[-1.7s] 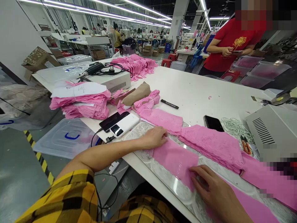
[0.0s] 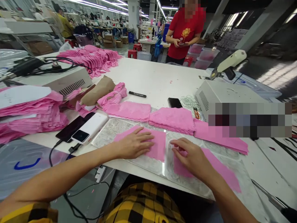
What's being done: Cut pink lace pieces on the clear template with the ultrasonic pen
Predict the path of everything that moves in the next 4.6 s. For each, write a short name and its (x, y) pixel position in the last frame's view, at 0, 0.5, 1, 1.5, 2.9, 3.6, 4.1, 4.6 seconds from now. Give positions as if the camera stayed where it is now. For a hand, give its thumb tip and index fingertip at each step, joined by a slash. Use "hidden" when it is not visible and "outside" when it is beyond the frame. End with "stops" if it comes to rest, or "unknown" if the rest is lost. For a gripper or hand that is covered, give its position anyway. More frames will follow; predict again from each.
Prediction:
pink lace piece: (209, 166) (204, 160) (209, 161) (203, 158) (198, 159) stops
left hand: (149, 151)/(154, 146) (183, 170)/(191, 163) (189, 166)/(200, 161) (202, 176)/(215, 171) (199, 177)/(210, 173) (214, 184)/(230, 180) (213, 183)/(228, 181) (213, 184)/(227, 183)
right hand: (175, 148)/(170, 146) (241, 179)/(233, 172) (249, 188)/(241, 178) (243, 176)/(239, 179) (244, 181)/(242, 180) outside/(283, 221) outside unknown

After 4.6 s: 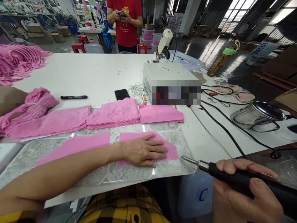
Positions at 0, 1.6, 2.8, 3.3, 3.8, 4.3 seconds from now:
black ultrasonic pen: hidden (255, 181) (157, 172) (146, 175) (143, 174) (138, 172)
left hand: (155, 167)/(167, 159) (156, 170)/(167, 160) (106, 165)/(125, 163) (109, 166)/(126, 166) (107, 164)/(124, 164) (90, 181)/(103, 167)

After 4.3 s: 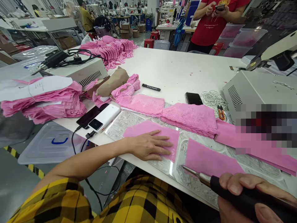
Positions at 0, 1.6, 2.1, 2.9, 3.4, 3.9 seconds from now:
black ultrasonic pen: (260, 204) hidden (177, 149) (178, 142) (179, 141) (170, 147)
left hand: (161, 161)/(171, 157) (149, 145)/(157, 141) (117, 134)/(132, 133) (133, 131)/(142, 129) (138, 127)/(147, 126) (142, 125)/(148, 125)

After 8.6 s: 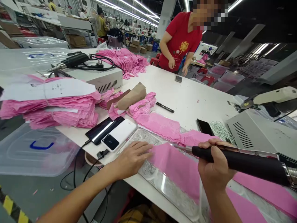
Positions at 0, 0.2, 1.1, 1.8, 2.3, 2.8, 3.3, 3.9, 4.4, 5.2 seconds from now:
black ultrasonic pen: (240, 163) (230, 157) (225, 155) (220, 155) (212, 154) (269, 173) outside outside outside (278, 185)
left hand: (144, 157)/(153, 155) (148, 159)/(154, 153) (148, 159)/(153, 155) (148, 160)/(152, 156) (147, 161)/(151, 157) (146, 157)/(153, 154) (183, 177)/(187, 167) (197, 197)/(201, 180) (197, 197)/(201, 180) (202, 213)/(205, 193)
right hand: (210, 146)/(216, 145) (201, 143)/(206, 141) (197, 143)/(202, 142) (193, 144)/(197, 143) (185, 144)/(190, 143) (231, 157)/(238, 156) (264, 177)/(269, 174) (263, 179)/(268, 175) (257, 176)/(263, 176) (235, 163)/(241, 162)

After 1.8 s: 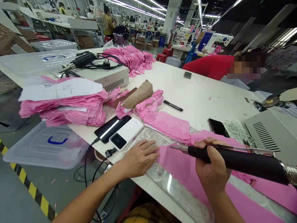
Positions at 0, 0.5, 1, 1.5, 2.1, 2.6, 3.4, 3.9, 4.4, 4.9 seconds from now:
black ultrasonic pen: (241, 161) (230, 159) outside outside outside outside outside outside (275, 176) (273, 175)
left hand: (155, 160)/(160, 156) (155, 161)/(159, 157) (153, 157)/(161, 154) (194, 180)/(198, 169) (209, 202)/(214, 184) (209, 202)/(213, 185) (215, 220)/(218, 199) (217, 222)/(218, 202) stops
right hand: (206, 146)/(211, 145) (198, 146)/(203, 145) (254, 163)/(262, 163) outside (296, 192)/outside (287, 187)/(296, 188) (259, 170)/(267, 170) (250, 168)/(259, 169) (230, 154)/(238, 155) (229, 153)/(236, 155)

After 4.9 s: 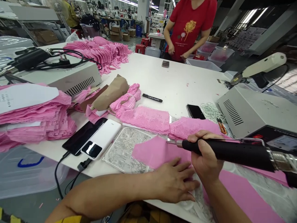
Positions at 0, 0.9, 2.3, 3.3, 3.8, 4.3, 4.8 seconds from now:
black ultrasonic pen: (232, 152) outside outside outside outside outside outside
left hand: (196, 202)/(197, 184) (196, 205)/(197, 187) (197, 212)/(193, 196) (225, 215)/(219, 193) (224, 210)/(216, 185) (226, 208)/(221, 186) (214, 185)/(211, 167)
right hand: (197, 139)/(204, 140) (257, 177)/(263, 173) (266, 196)/(269, 191) (275, 173)/(278, 168) (266, 169)/(272, 167) (285, 174)/(291, 171) outside

